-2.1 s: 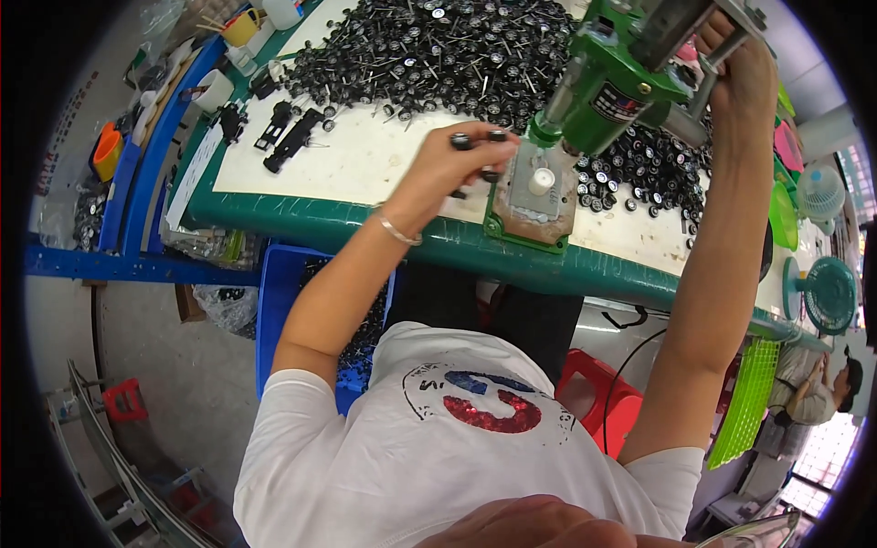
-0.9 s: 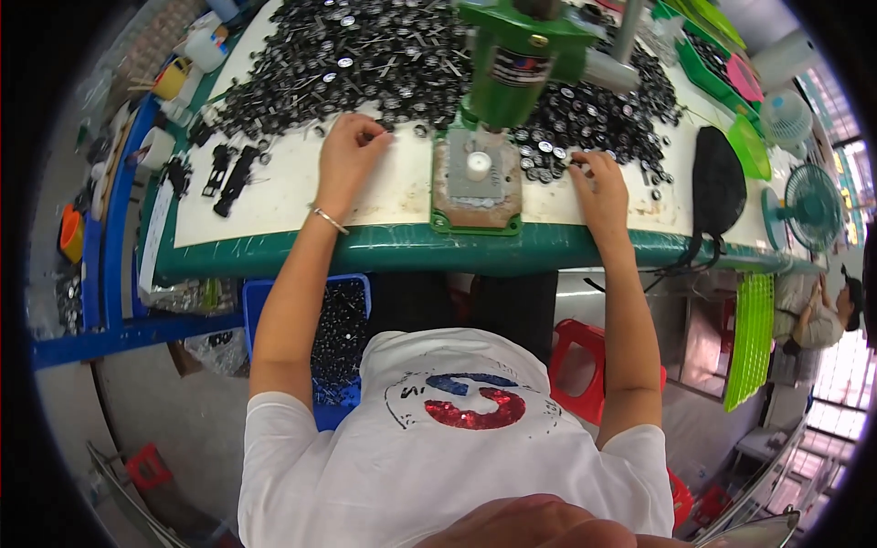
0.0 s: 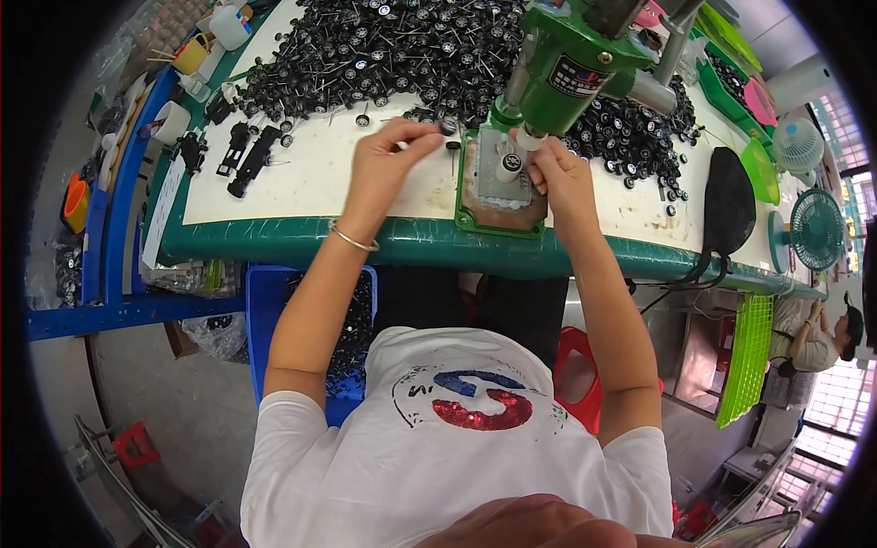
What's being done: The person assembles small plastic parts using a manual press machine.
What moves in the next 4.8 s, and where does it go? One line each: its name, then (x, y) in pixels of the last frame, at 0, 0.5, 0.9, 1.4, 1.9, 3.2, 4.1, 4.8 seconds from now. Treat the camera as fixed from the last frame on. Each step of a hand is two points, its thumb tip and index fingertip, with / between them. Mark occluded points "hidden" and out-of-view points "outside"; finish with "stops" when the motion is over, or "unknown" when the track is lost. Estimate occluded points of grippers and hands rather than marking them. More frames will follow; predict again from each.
metal press lever: (673, 49) (673, 49) (670, 60) (687, 79) (681, 75) (667, 50) stops
metal axle with black wheel: (447, 127) (505, 148) (511, 149) (510, 152) (508, 151) (381, 128) (401, 131) (470, 147)
metal axle with black wheel: hidden hidden hidden hidden hidden hidden (443, 127) (514, 145)
small black wheel: hidden hidden hidden hidden hidden hidden (544, 163) (511, 166)
left hand: (440, 144)/(439, 137) (520, 156)/(518, 148) (518, 155)/(517, 148) (516, 158)/(513, 152) (514, 155)/(512, 148) (402, 133)/(399, 124) (440, 135)/(444, 123) (511, 157)/(508, 145)
right hand: (531, 147)/(518, 144) (667, 79)/(641, 67) unknown

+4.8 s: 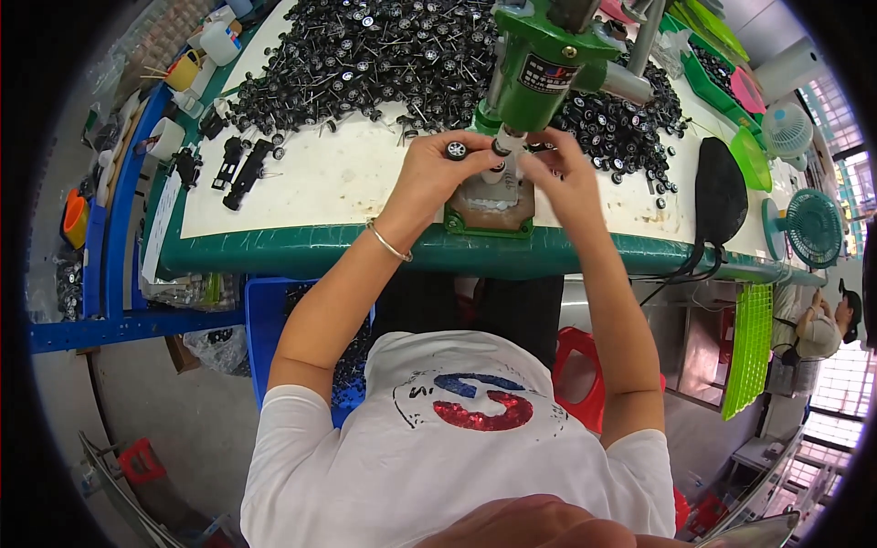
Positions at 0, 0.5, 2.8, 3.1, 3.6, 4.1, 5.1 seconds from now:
metal press lever: (645, 41) (643, 45) (650, 82) (637, 44) stops
metal axle with black wheel: (456, 151) (465, 143) (474, 162) (406, 134) (415, 143) (386, 139) (411, 145)
metal axle with black wheel: hidden hidden hidden hidden (434, 147) (439, 130) (471, 135)
small black wheel: hidden hidden hidden hidden hidden (569, 157) (492, 163)
left hand: (497, 158)/(494, 146) (504, 151)/(502, 143) (505, 161)/(509, 144) (440, 130)/(435, 123) (431, 152)/(418, 155) (440, 142)/(438, 138) (468, 151)/(468, 149)
right hand: (523, 160)/(531, 131) outside (765, 56)/(735, 89) outside (584, 151)/(585, 145) (570, 165)/(574, 155) (501, 178)/(501, 167)

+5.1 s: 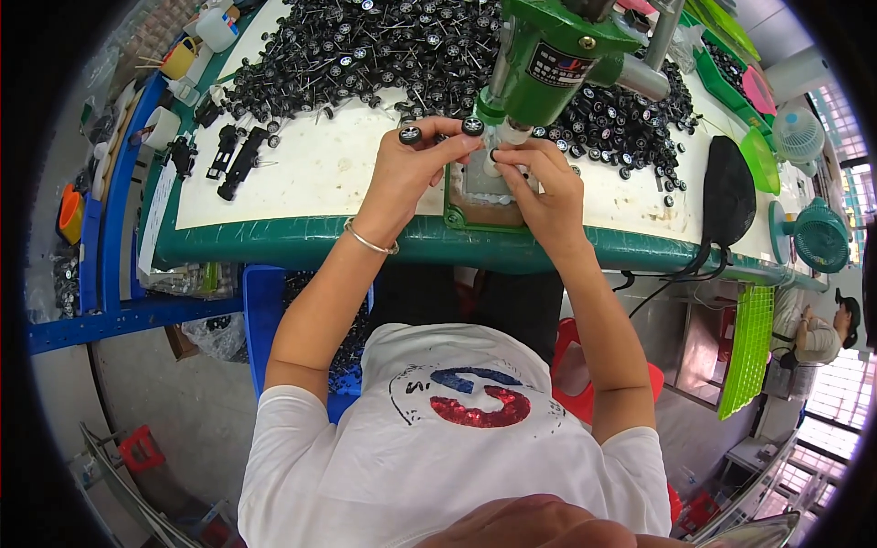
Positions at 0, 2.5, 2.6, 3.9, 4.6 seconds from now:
metal press lever: (662, 38) hidden (679, 78) (659, 37) (659, 37)
metal axle with black wheel: (410, 136) (455, 147) (458, 147) (364, 128) (442, 150)
metal axle with black wheel: (473, 126) (484, 146) (484, 144) hidden hidden
metal axle with black wheel: hidden hidden hidden (413, 116) (497, 142)
small black wheel: hidden hidden hidden (548, 160) (502, 160)
left hand: (469, 142)/(470, 140) (501, 160)/(502, 141) (502, 157)/(505, 133) (409, 122)/(409, 119) (495, 159)/(491, 153)

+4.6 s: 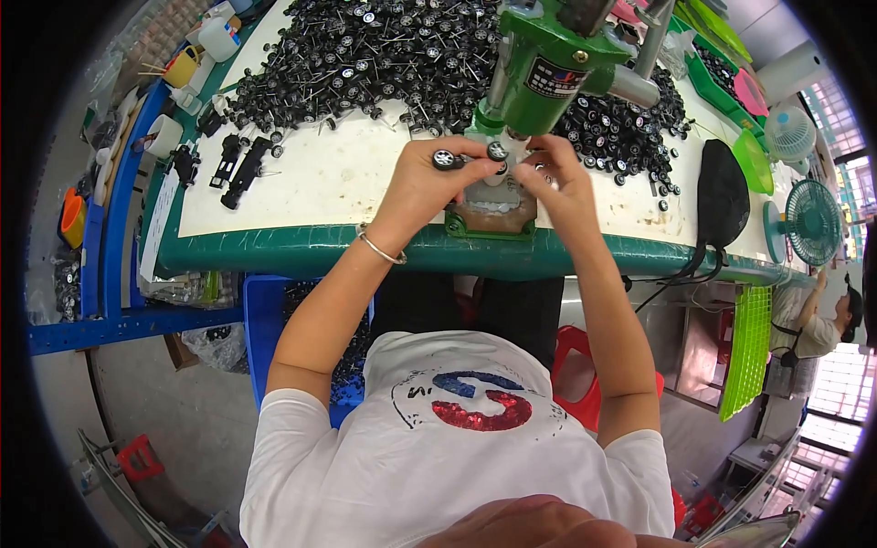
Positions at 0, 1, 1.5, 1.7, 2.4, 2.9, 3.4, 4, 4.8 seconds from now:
metal press lever: (651, 44) (660, 58) (669, 86) (671, 84) (650, 48) stops
metal axle with black wheel: (444, 159) (457, 147) (451, 149) (460, 152) (339, 122) (358, 110) (412, 148) (453, 162) (467, 144)
metal axle with black wheel: hidden hidden hidden hidden hidden (382, 110) (454, 135) (496, 151) (504, 151)
small black wheel: hidden hidden hidden hidden hidden (543, 178) (500, 168) stops
left hand: (494, 167)/(490, 161) (504, 160)/(505, 152) (498, 162)/(497, 151) (506, 165)/(504, 142) (371, 115)/(370, 118) (386, 116)/(374, 120) (455, 152)/(451, 150) (494, 166)/(489, 162) (509, 157)/(509, 150)

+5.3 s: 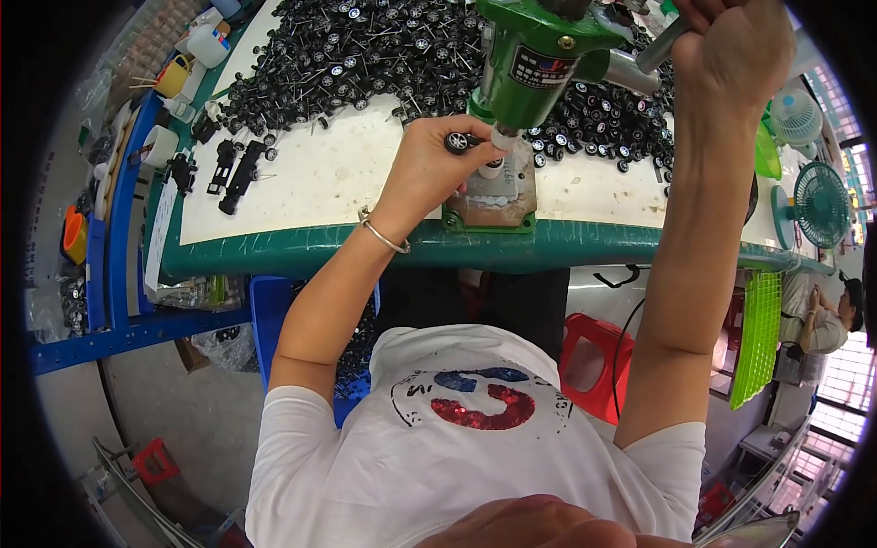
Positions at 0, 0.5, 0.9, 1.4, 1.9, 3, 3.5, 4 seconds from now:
metal press lever: (662, 44) (666, 63) (654, 51) (649, 21) stops
metal axle with black wheel: (456, 142) (453, 144) (466, 142) (289, 251) hidden hidden hidden hidden
metal axle with black wheel: (496, 147) (495, 148) (497, 145) (327, 250) hidden hidden hidden hidden
handful of black wheeled axles: hidden hidden hidden hidden hidden (374, 31) (390, 112) (379, 146)
left hand: (499, 152)/(497, 144) (497, 153)/(494, 146) (504, 150)/(504, 137) (322, 270)/(326, 247) (271, 183)/(259, 170) (402, 34)/(378, 20) (410, 116)/(396, 102) (379, 181)/(375, 157)

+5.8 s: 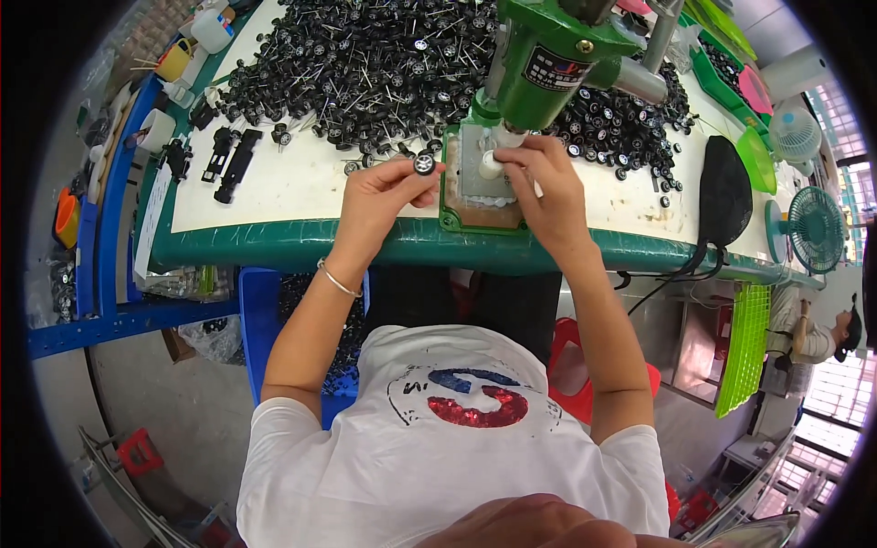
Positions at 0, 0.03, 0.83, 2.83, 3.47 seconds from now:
metal press lever: (659, 41) (659, 41) (659, 41) (684, 82) outside
metal axle with black wheel: (423, 163) (427, 165) (507, 144) (471, 150) (480, 140)
left hand: (429, 180)/(438, 168) (430, 179)/(437, 167) (497, 162)/(495, 152) (471, 162)/(460, 157) (481, 142)/(485, 126)
right hand: (519, 166)/(514, 150) (512, 170)/(506, 156) (579, 133)/(581, 106) unknown

